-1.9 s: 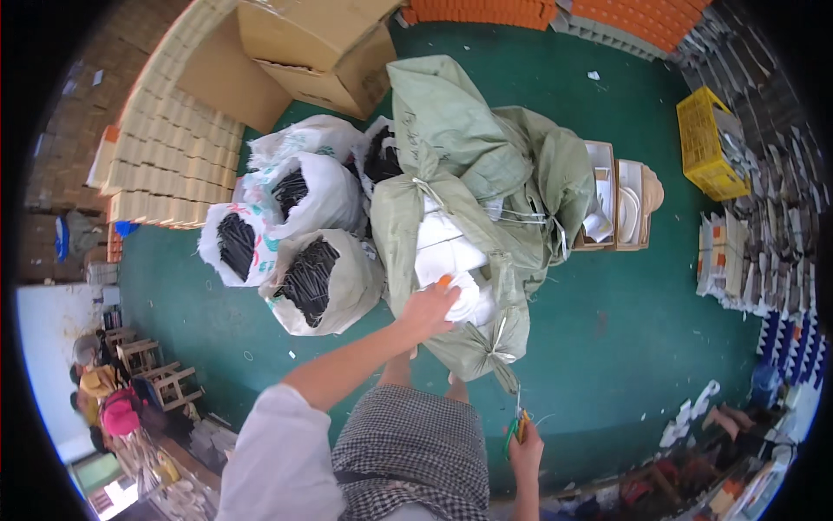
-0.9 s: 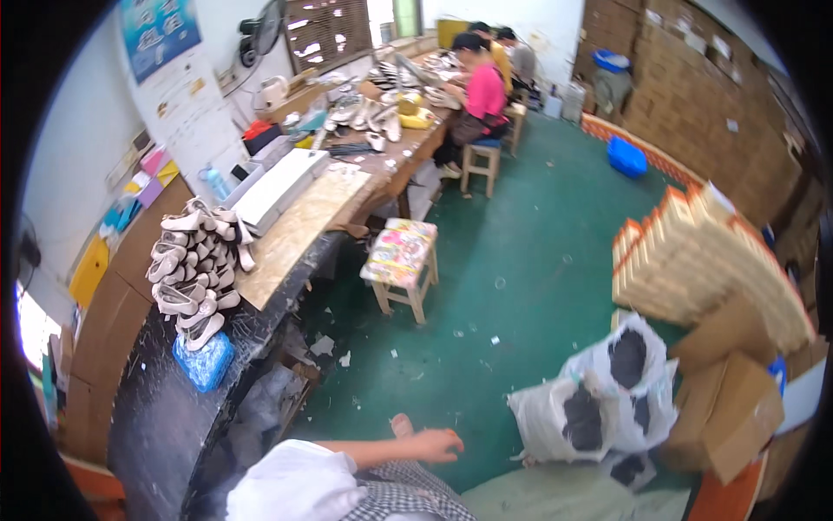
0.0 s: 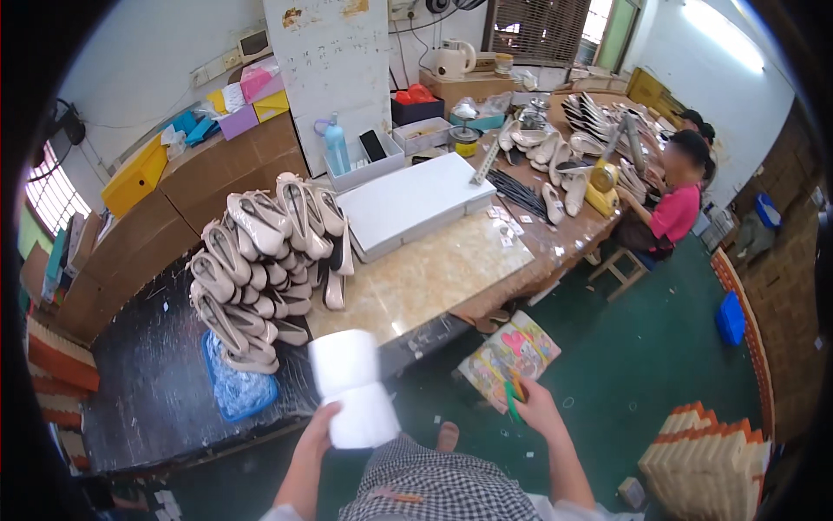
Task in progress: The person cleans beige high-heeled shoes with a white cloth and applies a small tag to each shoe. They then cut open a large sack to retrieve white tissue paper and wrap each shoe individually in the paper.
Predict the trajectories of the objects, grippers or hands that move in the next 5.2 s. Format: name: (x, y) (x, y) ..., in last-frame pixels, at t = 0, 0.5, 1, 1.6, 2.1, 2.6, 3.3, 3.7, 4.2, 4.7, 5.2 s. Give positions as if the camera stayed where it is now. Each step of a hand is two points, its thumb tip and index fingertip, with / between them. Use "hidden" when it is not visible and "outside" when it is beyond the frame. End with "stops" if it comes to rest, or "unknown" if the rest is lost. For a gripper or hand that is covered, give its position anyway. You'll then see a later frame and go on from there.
stack of white tissue bags: (353, 388) (363, 323) (387, 288) (412, 231) (356, 319) (348, 368) (392, 384) (340, 365) (325, 347) (313, 354) (337, 386)
green and yellow scissors: (513, 388) (467, 231) (455, 153) stops
left hand: (345, 405)/(351, 396) (341, 339)/(351, 340) (380, 301)/(385, 324) (406, 252)/(401, 261) (355, 337)/(354, 326) (362, 391)/(339, 354) (391, 423)/(380, 368) (338, 386)/(340, 375) (349, 380)/(337, 367) (367, 399)/(357, 379) (277, 384)/(315, 353)
right hand: (503, 398)/(517, 386) (472, 238)/(477, 234) (459, 157)/(459, 158) (424, 234)/(420, 229) (394, 310)/(392, 297) (376, 370)/(377, 366) (449, 322)/(452, 327) (525, 351)/(531, 348) (360, 373)/(357, 341) (349, 399)/(337, 348) (386, 403)/(369, 362)

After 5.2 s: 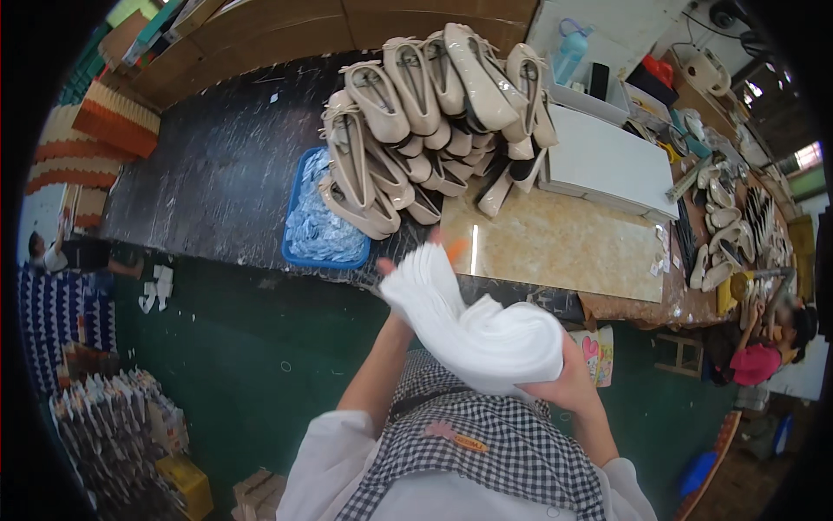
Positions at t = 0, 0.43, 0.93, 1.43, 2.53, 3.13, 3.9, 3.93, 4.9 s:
stack of white tissue bags: (475, 332) (509, 324) (438, 252) (458, 253) stops
left hand: (384, 264)/(445, 252) (451, 339)/(457, 303) (465, 283)/(475, 258) (437, 310)/(456, 264) (489, 276)/(481, 271) (515, 276)/(500, 270) (500, 268)/(491, 270) (498, 267)/(490, 271) (235, 231)/(235, 232)
right hand: (515, 384)/(526, 329) (537, 345)/(555, 319) (472, 301)/(482, 251) (483, 285)/(485, 284) (538, 295)/(533, 284) (531, 289)/(532, 277) (528, 293)/(525, 282) (530, 292)/(527, 281) (318, 230)/(321, 220)

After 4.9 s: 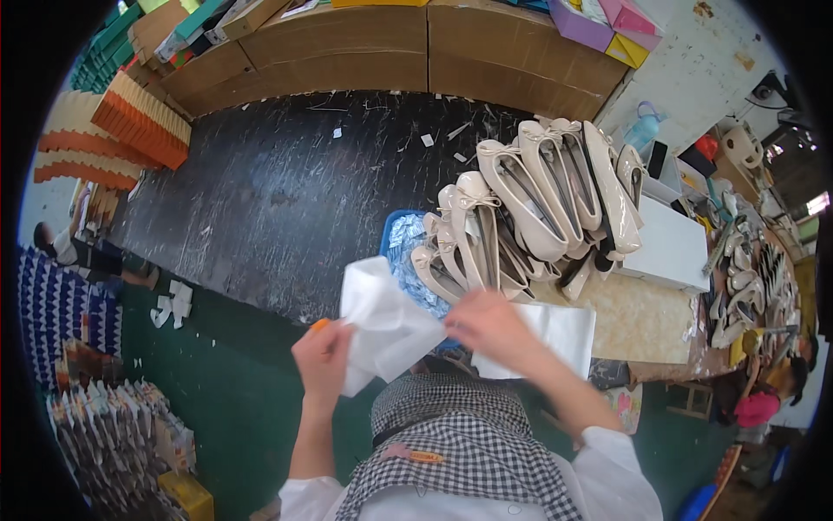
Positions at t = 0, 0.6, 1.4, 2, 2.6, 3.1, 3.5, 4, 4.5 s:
small bunch of white tissue bags: (384, 326) (392, 277) (360, 241) (389, 274) (412, 270) (408, 295) (387, 296) (373, 272) (331, 288)
beige shoe with bow: (521, 198) (518, 193) (469, 118) (495, 106) stops
beige shoe with bow: (551, 180) (551, 180) (551, 180) (551, 180) (540, 180) (447, 311) (415, 102) stops
beige shoe with bow: hidden hidden hidden hidden hidden hidden (472, 230) (401, 309) (270, 106)
left hand: (345, 326)/(343, 325) (394, 254)/(389, 252) (371, 250)/(375, 259) (416, 275)/(423, 282) (400, 261)/(398, 254) (460, 355)/(461, 347) (358, 273)/(366, 279) (391, 298)/(390, 291) (299, 266)/(305, 278)
right hand: (450, 334)/(452, 323) (539, 245)/(546, 224) (410, 236)/(405, 228) (431, 287)/(434, 283) (568, 236)/(573, 210) (483, 309)/(477, 297) (445, 299)/(450, 291) (448, 357)/(441, 331) (430, 255)/(436, 241)

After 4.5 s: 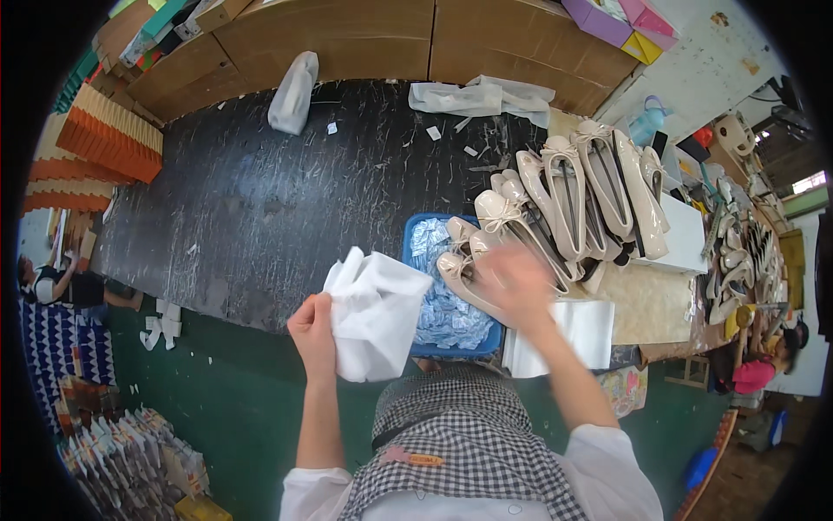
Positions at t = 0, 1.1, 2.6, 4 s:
small bunch of white tissue bags: (375, 315) (422, 303) (413, 326) (393, 321)
beige shoe with bow: (518, 237) (523, 238) (299, 108) (299, 108)
beige shoe with bow: (501, 267) (501, 267) (472, 347) (328, 102)
beige shoe with bow: (471, 284) (471, 284) (471, 284) (391, 268)
left hand: (334, 294)/(342, 306) (399, 291)/(400, 287) (447, 347)/(445, 342) (418, 362)/(417, 362)
right hand: (485, 273)/(490, 257) (541, 285)/(543, 273) (489, 353)/(478, 330) (426, 321)/(417, 303)

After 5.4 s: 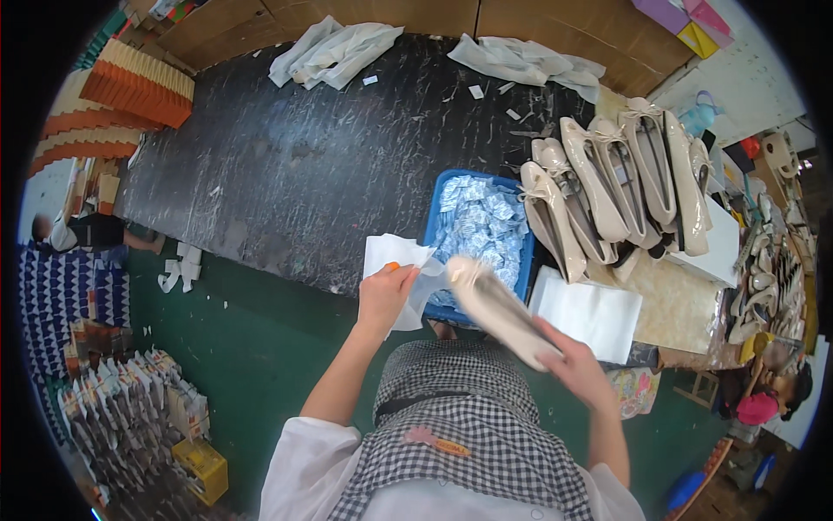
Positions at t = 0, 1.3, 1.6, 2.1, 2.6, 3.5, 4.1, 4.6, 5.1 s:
small bunch of white tissue bags: (401, 276) (370, 207) (427, 261) (387, 216) (408, 239) (454, 260) (397, 291) (421, 273) (383, 289)
beige shoe with bow: (552, 219) (522, 282) (492, 308) (471, 361) (501, 290) (476, 284) (396, 24) stops
beige shoe with bow: hidden (561, 222) (561, 222) (561, 222) (561, 222) (561, 222) (561, 222) (552, 216) (397, 163)
left hand: (419, 278)/(415, 275) (457, 246)/(471, 219) (443, 251)/(450, 231) (392, 181)/(390, 171) (427, 263)/(434, 239) (472, 382)/(498, 369) (379, 271)/(379, 261) (424, 261)/(416, 259) (382, 296)/(378, 305)
right hand: (534, 352)/(533, 313) (539, 335)/(550, 296) (535, 350)/(499, 331) (538, 407)/(523, 368) (533, 361)/(535, 322) (492, 306)/(480, 285) (429, 299)/(431, 296) (564, 274)/(567, 242) (411, 233)/(410, 203)

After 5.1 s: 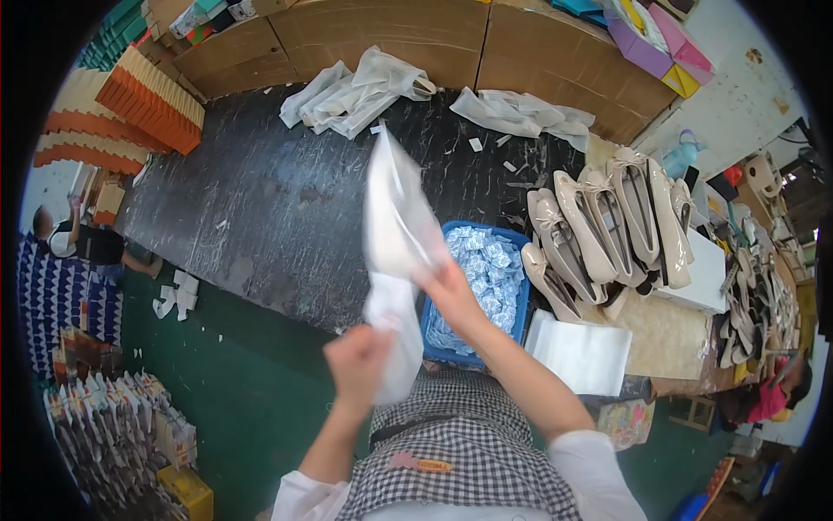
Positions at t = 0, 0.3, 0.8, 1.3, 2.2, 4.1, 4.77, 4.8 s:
small bunch of white tissue bags: (393, 332) (396, 328) (452, 320) (470, 329) (453, 295) hidden hidden hidden
beige shoe with bow: (401, 215) (362, 100) stops
beige shoe with bow: (584, 227) (584, 227) (584, 227) (584, 227) (497, 343) hidden hidden hidden
left hand: (392, 339)/(388, 346) (382, 307)/(395, 317) (465, 315)/(466, 306) (446, 279)/(464, 284) (502, 340)/(497, 338) (592, 367)/(590, 356) (587, 355)/(581, 359) (584, 352)/(578, 357)
right hand: (419, 282)/(417, 254) (403, 322)/(404, 315) (469, 322)/(475, 323) (517, 338)/(520, 333) (534, 358)/(527, 339) (622, 375)/(623, 365) stops

